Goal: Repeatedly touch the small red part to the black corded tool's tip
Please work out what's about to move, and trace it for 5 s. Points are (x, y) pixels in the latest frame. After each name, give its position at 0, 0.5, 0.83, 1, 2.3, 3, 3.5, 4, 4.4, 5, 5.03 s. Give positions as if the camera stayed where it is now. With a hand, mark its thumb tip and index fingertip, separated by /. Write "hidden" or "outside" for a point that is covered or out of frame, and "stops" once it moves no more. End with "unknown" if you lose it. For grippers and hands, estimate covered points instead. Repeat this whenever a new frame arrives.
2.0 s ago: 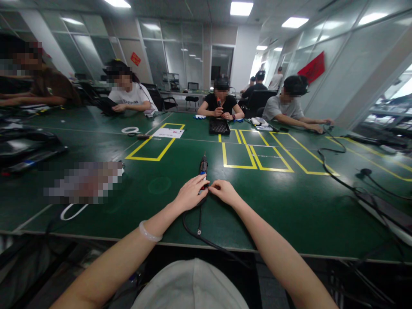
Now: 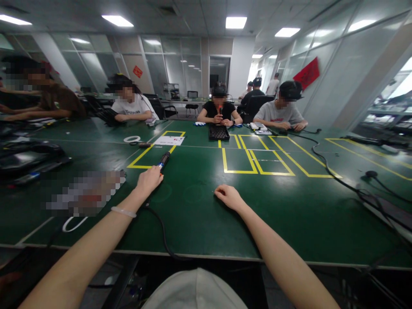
black corded electric screwdriver: (163, 164) (163, 164) (163, 164) (163, 164) (163, 164) (168, 172) (200, 182) (205, 183) stops
left hand: (164, 175)/(160, 172) (163, 172)/(160, 171) (206, 189)/(208, 190) (213, 196)/(216, 193) (167, 175)/(162, 175) (181, 186)/(176, 191) (209, 208)/(201, 212) stops
right hand: (216, 192)/(215, 195) (216, 193)/(215, 194) (216, 188)/(215, 194) (216, 186)/(216, 194) (213, 197)/(214, 197) (212, 195)/(214, 194) (213, 196)/(215, 195) (211, 200)/(214, 197) stops

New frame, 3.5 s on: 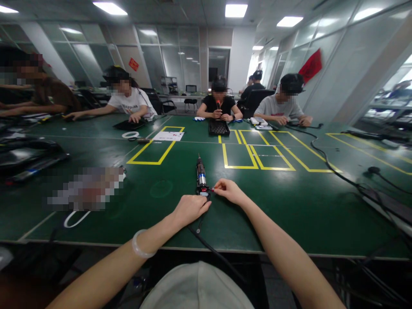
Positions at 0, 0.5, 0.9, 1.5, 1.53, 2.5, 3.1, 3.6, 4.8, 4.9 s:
black corded electric screwdriver: (202, 178) (207, 179) (205, 179) (205, 180) (204, 180) (204, 173) (173, 159) (165, 160) stops
left hand: (210, 203)/(203, 207) (212, 206)/(205, 210) (210, 206)/(204, 210) (210, 205)/(203, 211) (209, 204)/(202, 210) (208, 195)/(209, 190) (172, 174)/(174, 168) (168, 172)/(167, 166) (164, 168)/(161, 167) (165, 167)/(162, 166)

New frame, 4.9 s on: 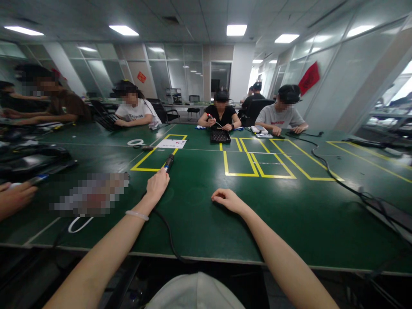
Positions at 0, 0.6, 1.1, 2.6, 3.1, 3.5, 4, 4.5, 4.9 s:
black corded electric screwdriver: (167, 167) (167, 167) (167, 167) (201, 184) (202, 185) (201, 185) (202, 184) (203, 182) (192, 177)
left hand: (168, 174)/(165, 173) (216, 196)/(221, 194) (213, 198)/(213, 192) (209, 211)/(202, 214) (210, 212)/(203, 215) (210, 212)/(203, 215) (207, 197)/(207, 192) (210, 201)/(208, 195) (192, 193)/(192, 188)
right hand: (215, 199)/(212, 200) (216, 191)/(217, 198) (215, 197)/(216, 196) (215, 200)/(215, 197) (212, 200)/(213, 198) (212, 200)/(211, 198) (212, 199)/(210, 199) stops

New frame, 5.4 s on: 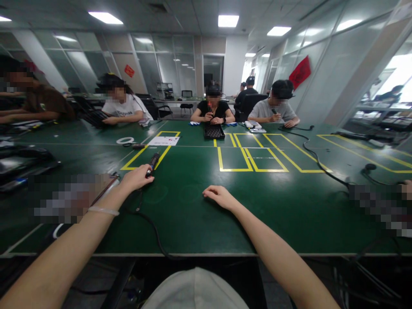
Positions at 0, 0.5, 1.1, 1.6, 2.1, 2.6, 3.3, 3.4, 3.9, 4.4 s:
black corded electric screwdriver: (163, 171) (147, 168) (147, 168) (147, 168) (147, 168) (147, 168) (148, 169) (148, 169) (167, 173) (189, 184)
right hand: (206, 193)/(203, 195) (205, 194)/(203, 196) (205, 194)/(203, 197) (206, 186)/(208, 199) (204, 195)/(206, 198) (203, 201)/(205, 199) (204, 201)/(206, 197) (203, 200)/(205, 197) (206, 195)/(208, 193) (207, 198)/(208, 195)

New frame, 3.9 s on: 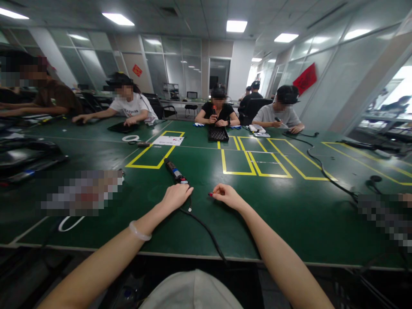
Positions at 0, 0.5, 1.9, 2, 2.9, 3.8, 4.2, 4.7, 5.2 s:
black corded electric screwdriver: (176, 173) (199, 185) (200, 186) (200, 186) (198, 183) (157, 163) stops
left hand: (193, 188)/(187, 193) (202, 216)/(197, 220) (202, 216)/(196, 220) (201, 215)/(197, 219) (205, 202)/(204, 191) (159, 174)/(158, 166) (159, 175)/(156, 171) (161, 171)/(156, 171) (217, 201)/(215, 207)
right hand: (213, 197)/(214, 195) (214, 200)/(214, 197) (207, 202)/(207, 201) (206, 202)/(206, 201) (206, 200)/(203, 199) (209, 201)/(206, 200) (210, 200)/(206, 200) (212, 200)/(209, 200) (213, 193)/(216, 204)

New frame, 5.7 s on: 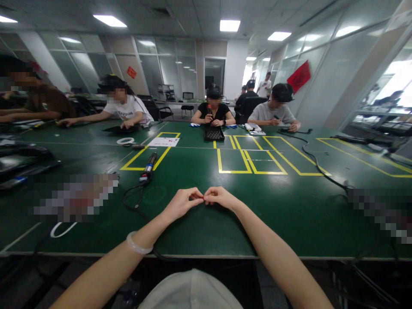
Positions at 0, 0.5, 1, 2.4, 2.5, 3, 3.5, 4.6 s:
black corded electric screwdriver: (149, 167) (149, 167) (154, 167) (189, 187) (189, 187) (190, 185) (190, 182) (154, 165)
small red part: (204, 198) (202, 198) (202, 195) (197, 202) (197, 202) (196, 201) hidden hidden
left hand: (204, 200)/(204, 200) (145, 181)/(137, 174) (159, 183)/(156, 189) (190, 221)/(188, 226) (190, 221)/(188, 227) (188, 202)/(189, 188) (198, 204)/(195, 196) (155, 179)/(153, 172)

